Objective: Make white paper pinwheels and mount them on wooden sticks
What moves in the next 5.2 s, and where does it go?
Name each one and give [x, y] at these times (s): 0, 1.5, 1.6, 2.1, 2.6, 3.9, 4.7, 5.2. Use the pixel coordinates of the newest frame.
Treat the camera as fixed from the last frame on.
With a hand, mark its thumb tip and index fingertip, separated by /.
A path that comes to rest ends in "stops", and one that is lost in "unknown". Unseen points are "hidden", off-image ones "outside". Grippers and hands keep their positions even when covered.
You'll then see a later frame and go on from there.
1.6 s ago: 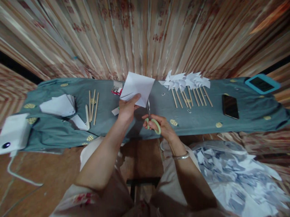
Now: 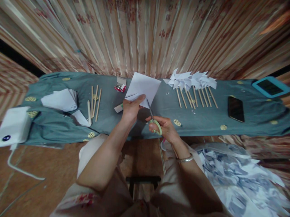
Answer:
white paper square: [143, 90] [147, 95] [147, 95] [146, 97] [143, 100] [159, 122] [156, 113] [145, 111]
green-handled scissors: [153, 119] [155, 119] [155, 119] [155, 120] [156, 123] [178, 115] [174, 112] [160, 130]
left hand: [146, 95]/[141, 96] [150, 102]/[145, 103] [150, 102]/[145, 103] [149, 104]/[145, 103] [148, 108]/[142, 105] [158, 127]/[156, 122] [159, 122]/[157, 120] unknown
right hand: [147, 126]/[147, 122] [148, 127]/[149, 123] [148, 127]/[149, 123] [149, 129]/[149, 124] [149, 134]/[150, 127] [168, 119]/[168, 114] [165, 112]/[166, 110] [157, 134]/[153, 132]

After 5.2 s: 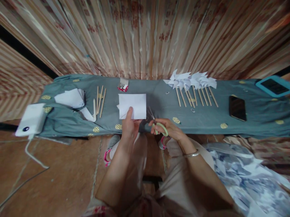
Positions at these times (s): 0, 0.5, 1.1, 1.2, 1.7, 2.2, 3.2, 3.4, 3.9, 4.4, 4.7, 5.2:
white paper square: [144, 107] [134, 106] [137, 105] [137, 105] [137, 106] [139, 106] [141, 107] stops
right hand: [153, 126]/[151, 127] [152, 136]/[151, 133] [151, 136]/[152, 133] [151, 136]/[152, 133] [152, 136]/[152, 132] [151, 136]/[151, 132] [151, 135]/[152, 131] stops

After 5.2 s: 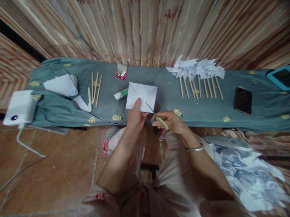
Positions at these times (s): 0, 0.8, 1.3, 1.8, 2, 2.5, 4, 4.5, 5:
white paper square: [142, 97] [131, 96] [140, 103] [143, 107] [143, 107] [143, 106] [139, 100] [139, 98] [134, 96]
green-handled scissors: [156, 117] [161, 115] [167, 103] [164, 101] [164, 101] [165, 102] [160, 102] [157, 104] [157, 105]
left hand: [141, 99]/[139, 92] [130, 96]/[129, 90] [140, 103]/[139, 96] [143, 106]/[141, 100] [144, 106]/[142, 100] [139, 103]/[140, 103] [144, 103]/[145, 101] [134, 101]/[136, 97] [130, 99]/[132, 94]
right hand: [151, 126]/[153, 123] [154, 121]/[155, 120] [160, 100]/[159, 104] [154, 102]/[156, 100] [153, 103]/[156, 100] [154, 104]/[157, 100] [151, 104]/[154, 100] [147, 107]/[151, 103] [146, 107]/[150, 105]

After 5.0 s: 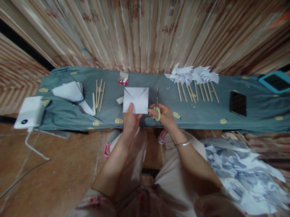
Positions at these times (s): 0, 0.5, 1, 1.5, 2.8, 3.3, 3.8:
white paper square: [136, 101] [129, 98] [128, 98] [132, 99] [132, 100] [134, 100] [135, 101]
green-handled scissors: [157, 108] [153, 117] [151, 120] stops
left hand: [132, 103]/[134, 99] [126, 100]/[128, 96] [125, 99]/[127, 95] [128, 101]/[131, 97] [128, 101]/[130, 96] [130, 102]/[133, 97] [131, 103]/[134, 99]
right hand: [147, 110]/[151, 109] [147, 122]/[149, 122] [146, 129]/[148, 127] stops

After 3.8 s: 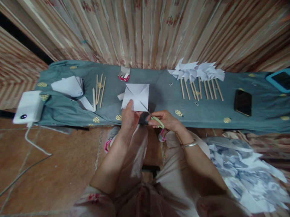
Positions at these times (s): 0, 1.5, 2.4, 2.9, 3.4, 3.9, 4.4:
white paper square: [136, 98] [138, 98] [140, 101] [149, 103] [151, 105] stops
green-handled scissors: [152, 116] [153, 116] [171, 107] [172, 103] [170, 100] stops
left hand: [132, 100]/[135, 95] [134, 99]/[135, 95] [137, 102]/[139, 98] [147, 103]/[150, 101] [152, 111]/[154, 109] [156, 120]/[159, 120] [153, 116]/[158, 113]
right hand: [147, 125]/[148, 123] [147, 125]/[150, 122] [168, 109]/[172, 104] [170, 106]/[175, 101] [171, 103]/[175, 97] [173, 102]/[173, 96] [172, 102]/[170, 101]

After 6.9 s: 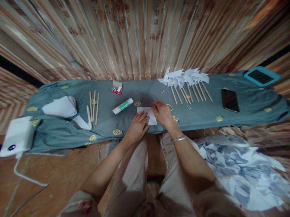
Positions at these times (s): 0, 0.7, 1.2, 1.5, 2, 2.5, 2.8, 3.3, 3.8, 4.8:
left hand: [150, 126]/[151, 119] [148, 128]/[148, 117] [149, 127]/[148, 116] [148, 126]/[147, 116] [142, 118]/[144, 113] stops
right hand: [153, 107]/[151, 105] [150, 116]/[148, 116] [149, 112]/[147, 113] [148, 112]/[147, 112] [150, 113]/[147, 113] [149, 118]/[146, 113] [150, 119]/[146, 112] [149, 119]/[146, 114] [150, 120]/[146, 113] [155, 124]/[148, 121]

